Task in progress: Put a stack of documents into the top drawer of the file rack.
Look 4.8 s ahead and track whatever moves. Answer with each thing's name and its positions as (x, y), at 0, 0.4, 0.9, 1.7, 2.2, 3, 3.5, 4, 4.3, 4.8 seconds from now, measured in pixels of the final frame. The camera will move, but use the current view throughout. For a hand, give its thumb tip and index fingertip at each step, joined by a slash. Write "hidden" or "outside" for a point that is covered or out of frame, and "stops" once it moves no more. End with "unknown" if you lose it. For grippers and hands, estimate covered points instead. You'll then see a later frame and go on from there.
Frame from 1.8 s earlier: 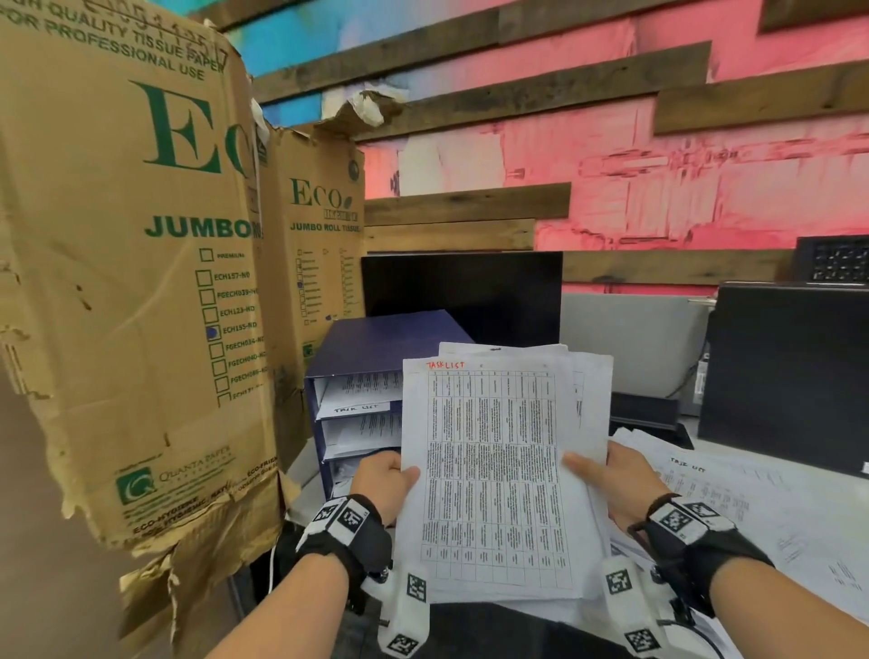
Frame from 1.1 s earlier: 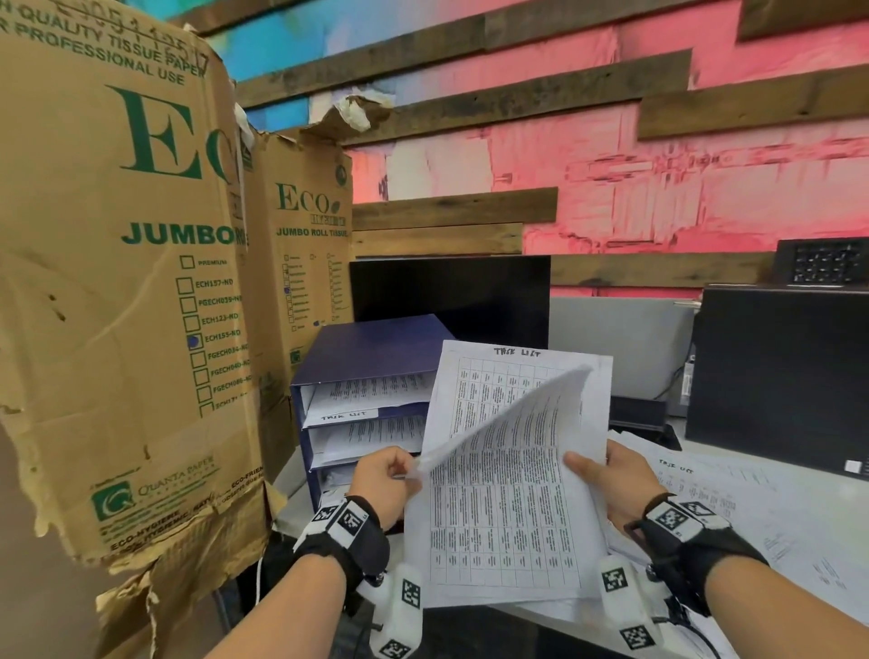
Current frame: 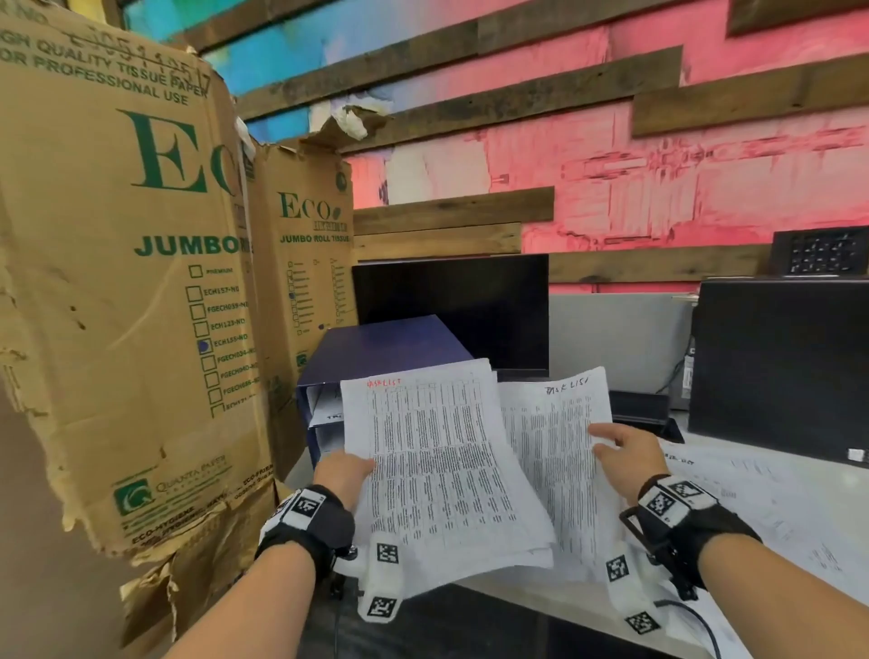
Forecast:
paper stack with red TASK LIST heading: (441, 469) (396, 461) (418, 435) (409, 439) (389, 433) (404, 388) (396, 445) (398, 428) (395, 416) (395, 401)
single printed sheet with black TASK LIST heading: (562, 469) (534, 478) (548, 506) (555, 435) (510, 350) (411, 462) (406, 439) (399, 421) (396, 411) (393, 396)
left hand: (375, 464)/(368, 466) (322, 448)/(319, 454) (348, 413)/(341, 428) (338, 436)/(357, 425) (367, 444)/(370, 428) (329, 434)/(332, 432) (341, 435)/(342, 431) (331, 416)/(321, 428) (337, 438)/(340, 437) (351, 419)/(336, 416)
right hand: (598, 446)/(588, 427) (587, 444)/(573, 422) (586, 440)/(555, 440) (598, 347)/(567, 348) (604, 307)/(589, 286) (475, 427)/(473, 415) (470, 430)/(477, 415) (454, 433)/(463, 413) (446, 408)/(454, 395) (447, 403)/(450, 404)

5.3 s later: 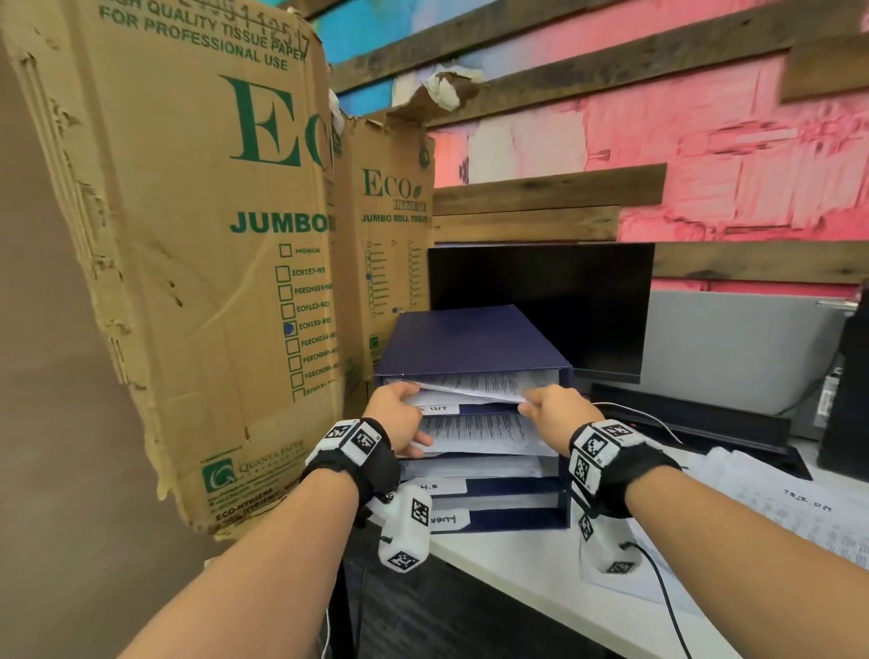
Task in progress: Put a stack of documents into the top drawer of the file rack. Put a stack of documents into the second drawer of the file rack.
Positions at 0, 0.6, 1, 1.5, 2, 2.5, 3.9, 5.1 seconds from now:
paper stack with black TASK LIST heading: (787, 523) (787, 523) (787, 523) (787, 523) (787, 523) (832, 552) (736, 464) (652, 476)
paper stack with ADMIN headings: hidden hidden hidden hidden hidden hidden (861, 453) (784, 445)
left hand: (412, 409)/(416, 387) (427, 409)/(428, 395) (420, 421)/(433, 394) (456, 420)/(482, 420) (614, 497)/(623, 503) (732, 550)/(692, 530) (623, 453)/(612, 438) (565, 441)/(556, 426)
right hand: (524, 404)/(528, 405) (505, 410)/(509, 398) (540, 432)/(513, 406) (595, 449)/(561, 418) (813, 558)/(771, 534) outside/(850, 610) (813, 517)/(800, 494) (731, 511)/(728, 491)

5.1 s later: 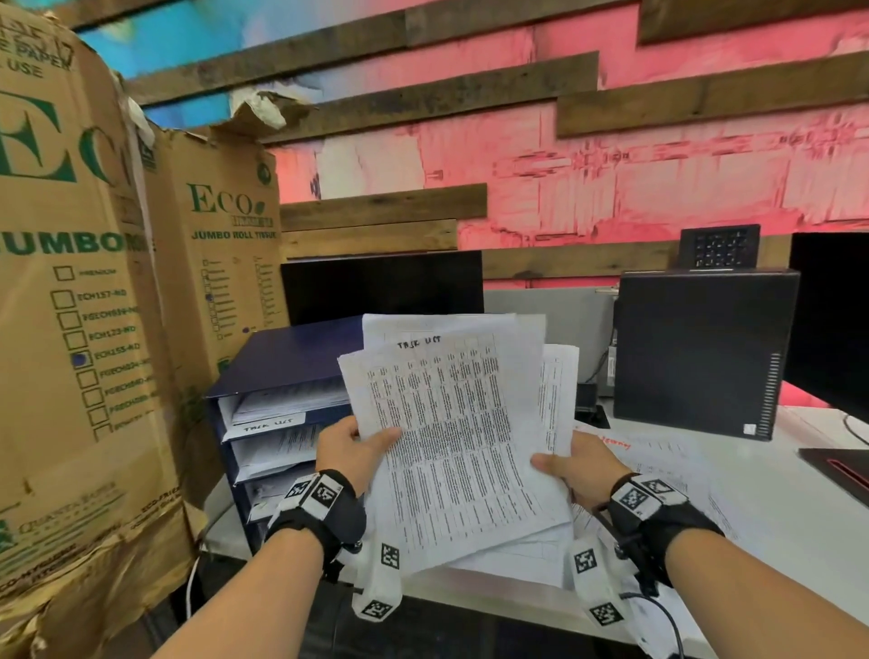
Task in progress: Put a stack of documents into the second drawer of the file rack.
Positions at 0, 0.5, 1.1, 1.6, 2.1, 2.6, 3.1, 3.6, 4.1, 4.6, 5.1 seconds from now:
paper stack with black TASK LIST heading: (448, 442) (446, 449) (437, 456) (435, 455) (431, 475) (370, 481) (321, 507) (311, 453) (326, 413) (329, 417) (319, 418)
paper stack with ADMIN headings: (554, 401) (547, 405) (538, 407) (540, 406) (537, 408) (509, 429) (474, 409) (467, 417) (459, 405) (454, 411) (454, 410)
left hand: (398, 429)/(390, 417) (386, 443)/(379, 428) (384, 446)/(375, 426) (379, 446)/(372, 428) (360, 451)/(366, 446) (292, 457)/(292, 463) (250, 470)/(244, 470) (240, 439)/(256, 438) (285, 418)/(288, 421) (329, 423)/(293, 422) (334, 488)/(323, 402)
right hand: (529, 461)/(527, 446) (522, 463)/(522, 449) (519, 462)/(517, 446) (517, 463)/(516, 447) (523, 456)/(519, 445) (554, 434)/(549, 421) (531, 401)/(529, 403) (516, 402)/(516, 403) (494, 392)/(493, 392) (484, 399)/(482, 396) (485, 400)/(484, 397)

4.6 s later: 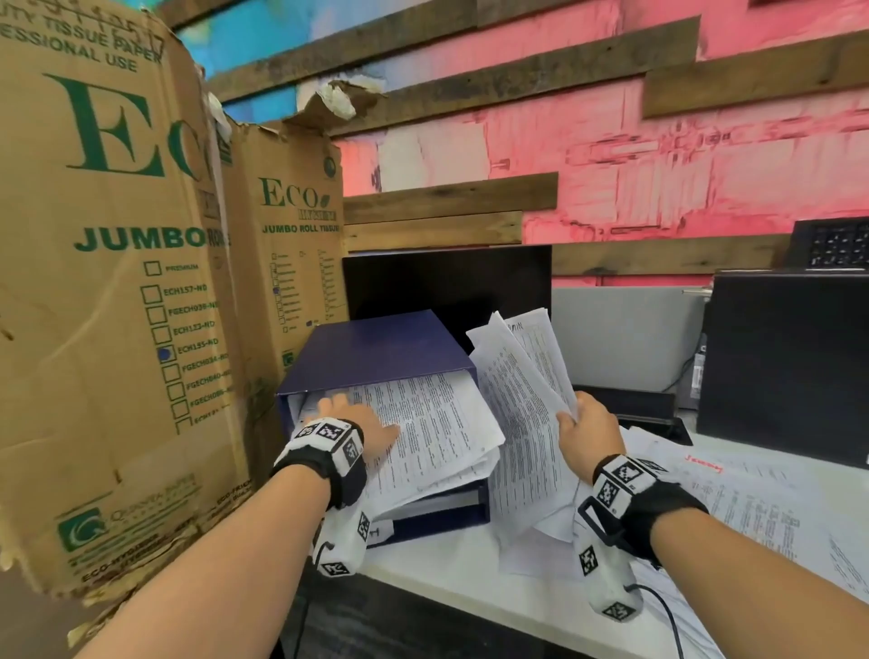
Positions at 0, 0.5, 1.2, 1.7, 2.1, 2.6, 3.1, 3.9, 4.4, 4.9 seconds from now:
paper stack with black TASK LIST heading: (414, 432) (408, 434) (395, 396) (363, 421) stops
paper stack with ADMIN headings: (527, 421) (527, 420) (542, 432) (570, 409) (568, 442) (518, 490) (497, 485) (524, 493) (522, 503) (516, 507)
left hand: (395, 426)/(358, 421) (401, 495)/(388, 403) (397, 420)/(382, 414) (458, 412)/(441, 418) (486, 433)/(477, 417) (428, 464)/(433, 448) (408, 456)/(401, 457) (410, 474)/(416, 470) (428, 462)/(424, 455) (419, 469)/(419, 464)
right hand: (562, 411)/(559, 407) (564, 411)/(561, 408) (583, 418)/(583, 414) (659, 411)/(661, 406) (662, 438)/(657, 425) (603, 439)/(591, 433) (580, 449)/(571, 435) (616, 445)/(611, 420) (599, 463)/(593, 446) (592, 466)/(586, 453)

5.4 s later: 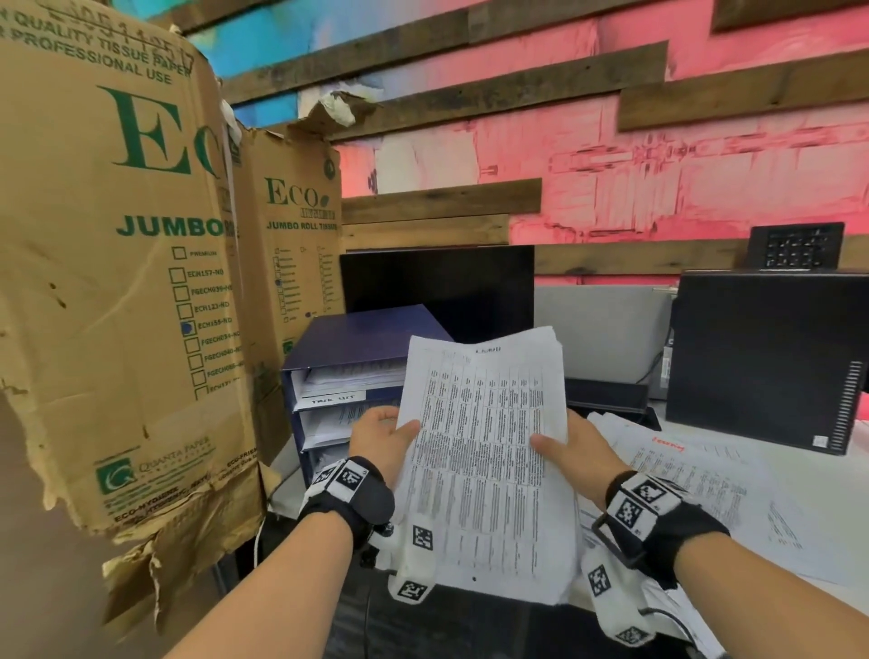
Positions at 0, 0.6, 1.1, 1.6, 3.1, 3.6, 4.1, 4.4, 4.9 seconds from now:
paper stack with ADMIN headings: (485, 462) (547, 446) (471, 458) (392, 517) (423, 549) (391, 499) (390, 446) (386, 427) (376, 414)
left hand: (415, 419)/(405, 416) (495, 459)/(494, 448) (408, 483)/(412, 467) (316, 540)/(318, 530) (346, 578)/(342, 559) (319, 516)/(331, 505) (333, 417)/(317, 428) (335, 435)/(327, 433) (330, 425)/(337, 420)
right hand: (530, 431)/(523, 413) (604, 484)/(607, 455) (547, 478)/(520, 457) (466, 536)/(452, 531) (508, 581)/(490, 572) (470, 505)/(450, 496) (444, 461)/(443, 428) (425, 428)/(436, 405) (414, 404)/(424, 415)

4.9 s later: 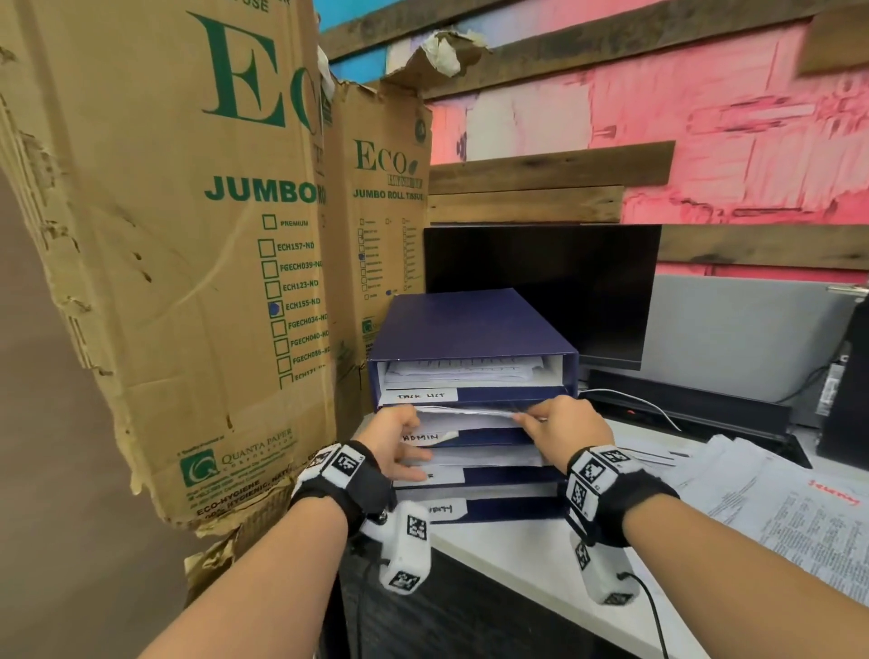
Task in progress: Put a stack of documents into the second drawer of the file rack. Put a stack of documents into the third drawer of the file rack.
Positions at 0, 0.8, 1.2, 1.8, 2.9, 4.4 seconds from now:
paper stack with red SECURITY heading: (801, 530) (801, 530) (801, 530) (801, 530) (755, 558) (742, 469)
left hand: (417, 427)/(425, 421) (414, 443)/(432, 431) (438, 451)/(447, 439) (616, 503)/(621, 504) (674, 514)/(675, 510) (648, 459)/(641, 435)
right hand: (515, 411)/(523, 425) (513, 441)/(504, 427) (551, 466)/(534, 433) (862, 606)/(839, 599) outside/(857, 551) outside

